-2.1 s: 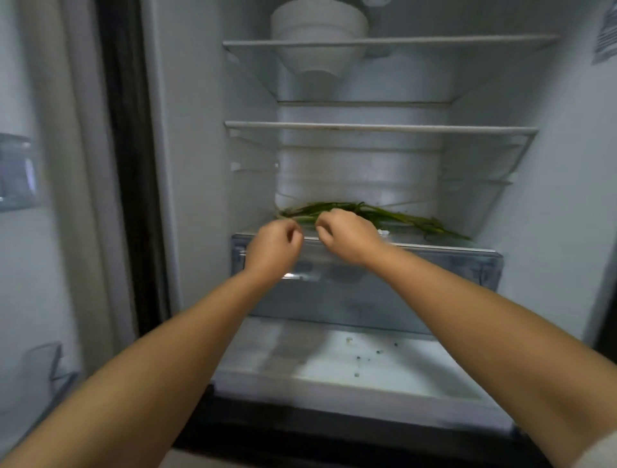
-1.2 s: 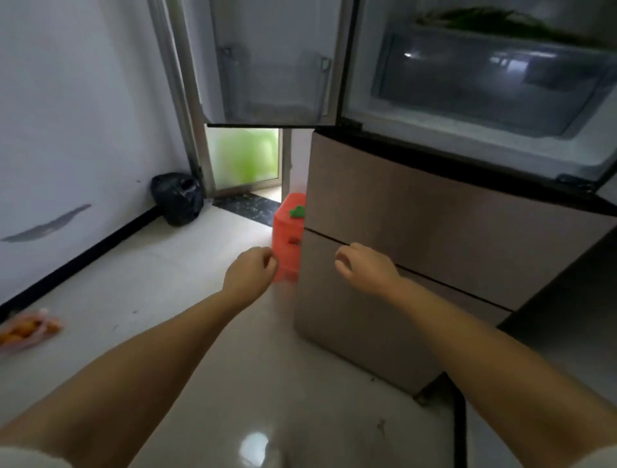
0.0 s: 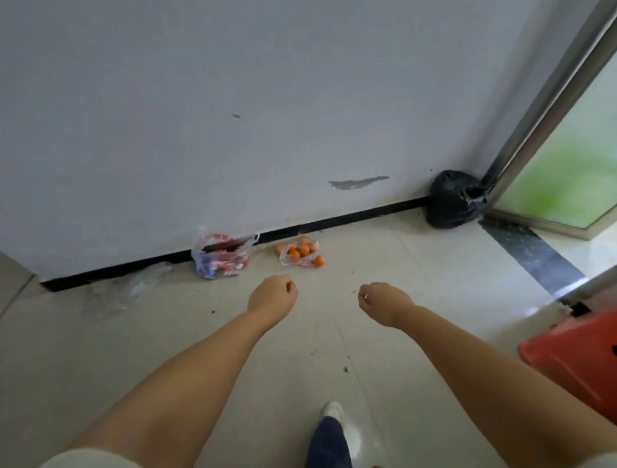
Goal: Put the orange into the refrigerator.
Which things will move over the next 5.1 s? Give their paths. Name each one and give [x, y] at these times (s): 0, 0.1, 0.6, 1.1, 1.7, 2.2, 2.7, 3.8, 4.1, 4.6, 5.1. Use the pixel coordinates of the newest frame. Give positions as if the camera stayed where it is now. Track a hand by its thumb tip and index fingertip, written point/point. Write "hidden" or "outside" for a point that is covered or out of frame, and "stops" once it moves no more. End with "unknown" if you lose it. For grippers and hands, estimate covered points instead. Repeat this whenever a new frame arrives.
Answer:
deep-colored orange: [318, 261] [318, 261] [318, 261] [318, 261] [318, 261] [318, 261] [318, 261] [318, 261] [318, 261] [312, 260] [311, 245]
left hand: [289, 285]/[289, 297] [289, 269]/[288, 279] [277, 208]/[276, 211] [289, 179]/[290, 185] [302, 249]/[303, 252] [282, 255]/[282, 243] [290, 241]/[283, 238] [276, 251]/[275, 249] [281, 264]/[286, 253] [288, 261]/[287, 254] [292, 247]/[288, 238]
right hand: [360, 295]/[362, 299] [351, 275]/[354, 281] [318, 207]/[321, 215] [314, 179]/[316, 186] [308, 256]/[307, 258] [312, 247]/[313, 240] [307, 239]/[308, 242] [309, 239]/[308, 237] [312, 246]/[307, 241] [307, 255]/[316, 258] [307, 244]/[311, 235]

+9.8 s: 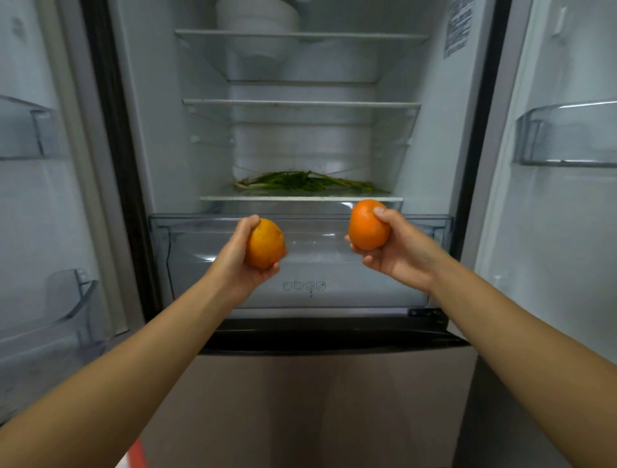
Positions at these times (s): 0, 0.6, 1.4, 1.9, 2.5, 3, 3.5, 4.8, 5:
yellowish orange: [263, 243] [320, 227] [322, 249] [311, 240] stops
deep-colored orange: [368, 225] [355, 224] [339, 248] [338, 242] stops
left hand: [264, 218]/[270, 228] [323, 231]/[314, 225] [322, 256]/[324, 241] [314, 214]/[310, 217] [168, 391]/[178, 365] unknown
right hand: [368, 211]/[356, 213] [351, 233]/[354, 225] [334, 251]/[335, 245] [331, 212]/[333, 211] [179, 374]/[177, 362] unknown

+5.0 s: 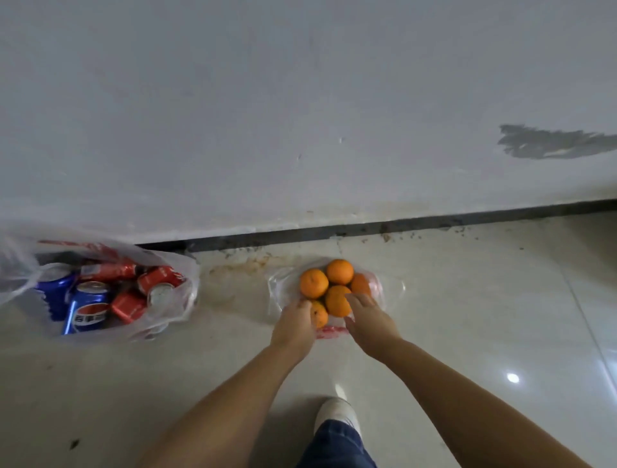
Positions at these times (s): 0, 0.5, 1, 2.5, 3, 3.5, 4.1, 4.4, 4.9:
orange: [317, 315] [318, 314] [359, 333] hidden hidden hidden hidden hidden hidden
orange: [337, 300] [337, 303] [442, 348] hidden hidden hidden hidden hidden hidden
left hand: [312, 310]/[311, 314] [327, 319]/[319, 295] [381, 366]/[353, 275] unknown
right hand: [345, 313]/[344, 292] [331, 312]/[328, 288] [427, 377]/[438, 281] unknown

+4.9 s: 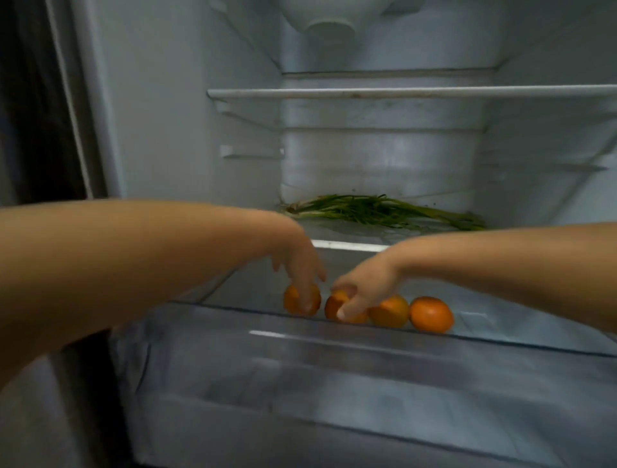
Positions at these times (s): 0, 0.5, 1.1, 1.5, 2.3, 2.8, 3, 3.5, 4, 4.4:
left hand: [307, 311]/[314, 279] [136, 267]/[163, 249] unknown
right hand: [334, 310]/[333, 286] [156, 260]/[174, 264] unknown

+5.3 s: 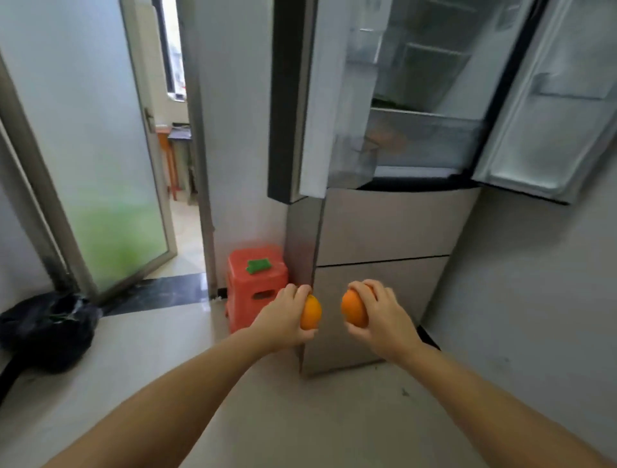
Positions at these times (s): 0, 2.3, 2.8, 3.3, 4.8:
orange: [309, 313] [387, 139] [387, 139] hidden hidden
orange: [354, 307] [395, 142] [395, 142] hidden hidden
right hand: [344, 324]/[349, 285] [389, 143]/[374, 135] [390, 96]/[381, 93] [411, 149]/[399, 154] outside

